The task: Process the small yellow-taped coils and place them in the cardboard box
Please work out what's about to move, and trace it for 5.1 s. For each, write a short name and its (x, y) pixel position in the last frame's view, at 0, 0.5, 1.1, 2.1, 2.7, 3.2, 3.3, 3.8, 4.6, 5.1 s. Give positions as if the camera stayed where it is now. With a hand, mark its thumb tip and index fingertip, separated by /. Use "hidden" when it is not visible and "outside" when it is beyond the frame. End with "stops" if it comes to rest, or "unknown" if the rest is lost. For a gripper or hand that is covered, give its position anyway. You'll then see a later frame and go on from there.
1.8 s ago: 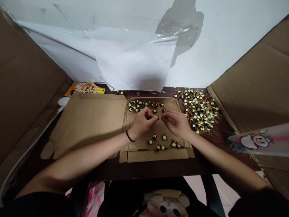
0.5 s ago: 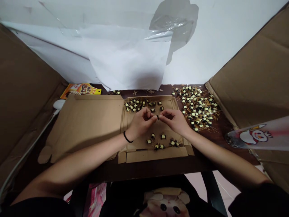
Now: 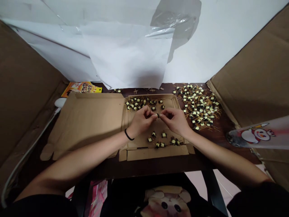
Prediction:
left hand: (157, 115)/(147, 116) (157, 115)/(147, 115) (157, 115)/(148, 116) (160, 116)/(148, 115) (162, 119)/(154, 115) (160, 118)/(154, 115) (159, 117)/(155, 113) (158, 117)/(157, 114) stops
right hand: (160, 115)/(161, 118) (161, 115)/(162, 119) (162, 114)/(162, 117) (161, 115)/(161, 118) (161, 117)/(162, 120) (160, 116)/(159, 117) (161, 115)/(160, 117) (163, 117)/(162, 116) (161, 121)/(157, 118) (167, 118)/(166, 118)

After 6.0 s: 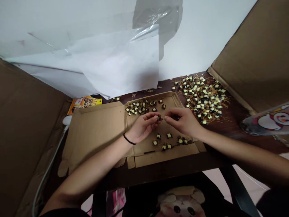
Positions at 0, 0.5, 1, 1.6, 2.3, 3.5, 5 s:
left hand: (160, 118)/(159, 115) (161, 119)/(160, 116) (163, 121)/(161, 119) (162, 120)/(159, 121) (159, 117)/(156, 117) (158, 118)/(159, 117) (158, 116)/(157, 112)
right hand: (165, 118)/(167, 123) (162, 117)/(164, 119) (162, 116)/(166, 120) (162, 117)/(165, 121) (161, 121)/(158, 121) (166, 124)/(157, 120) (164, 116)/(160, 106)

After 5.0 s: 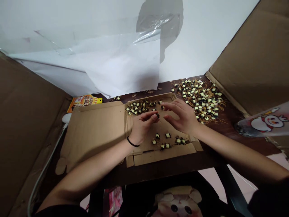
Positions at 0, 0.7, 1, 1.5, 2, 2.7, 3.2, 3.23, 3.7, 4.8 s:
small yellow-taped coil: (158, 115) (156, 115) (157, 116) (159, 118) (159, 118) (159, 117) (157, 116) (157, 116) (159, 118) (162, 120)
left hand: (158, 116)/(157, 112) (157, 114)/(155, 114) (158, 116)/(156, 115) (160, 117)/(158, 116) (160, 117)/(159, 117) (160, 116)/(158, 116) (158, 116)/(156, 116) (158, 116)/(156, 116) (161, 117)/(157, 117) (163, 121)/(160, 120)
right hand: (164, 115)/(160, 106) (159, 117)/(157, 119) (160, 115)/(161, 117) (161, 113)/(163, 118) stops

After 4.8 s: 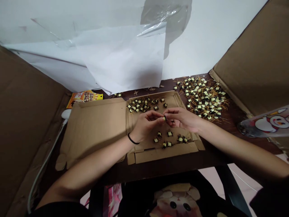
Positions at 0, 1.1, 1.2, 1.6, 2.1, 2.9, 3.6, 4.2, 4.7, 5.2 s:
left hand: (166, 119)/(162, 118) (164, 116)/(160, 115) (164, 116)/(159, 114) (160, 113)/(159, 112) (163, 116)/(159, 112) (164, 116)/(160, 111) (164, 117)/(161, 111) (166, 118)/(162, 109) (163, 115)/(162, 109) (151, 108)/(161, 108)
right hand: (163, 116)/(164, 118) (168, 109)/(165, 105) (165, 113)/(162, 106) (163, 118)/(159, 115) (169, 104)/(164, 110) (164, 115)/(163, 115) (161, 120)/(159, 116) (164, 118)/(160, 117) (163, 121)/(160, 118) (164, 119)/(163, 115)

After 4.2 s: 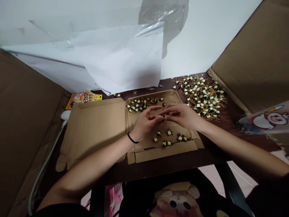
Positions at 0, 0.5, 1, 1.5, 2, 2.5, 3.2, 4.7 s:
left hand: (165, 117)/(161, 109) (162, 114)/(161, 108) (150, 108)/(160, 108) (163, 119)/(162, 112) (162, 117)/(160, 112) (163, 118)/(160, 112) (160, 113)/(162, 112) (164, 115)/(165, 115)
right hand: (163, 117)/(159, 116) (163, 120)/(159, 117) (163, 118)/(162, 114) (162, 118)/(164, 115) (163, 119)/(163, 114) (164, 116)/(163, 112) (162, 119)/(164, 116) (162, 113)/(166, 115)

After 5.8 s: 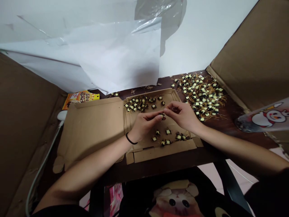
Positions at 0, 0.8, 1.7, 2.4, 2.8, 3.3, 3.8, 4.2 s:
left hand: (163, 117)/(164, 111) (162, 117)/(163, 109) (164, 118)/(159, 110) (164, 119)/(159, 111) (166, 119)/(158, 108) (163, 118)/(159, 110) stops
right hand: (163, 110)/(166, 114) (164, 111)/(165, 114) (165, 112)/(161, 109) (163, 113)/(164, 115) (165, 114)/(156, 110) (164, 114)/(164, 117) (162, 116)/(164, 118) (161, 115)/(166, 118)

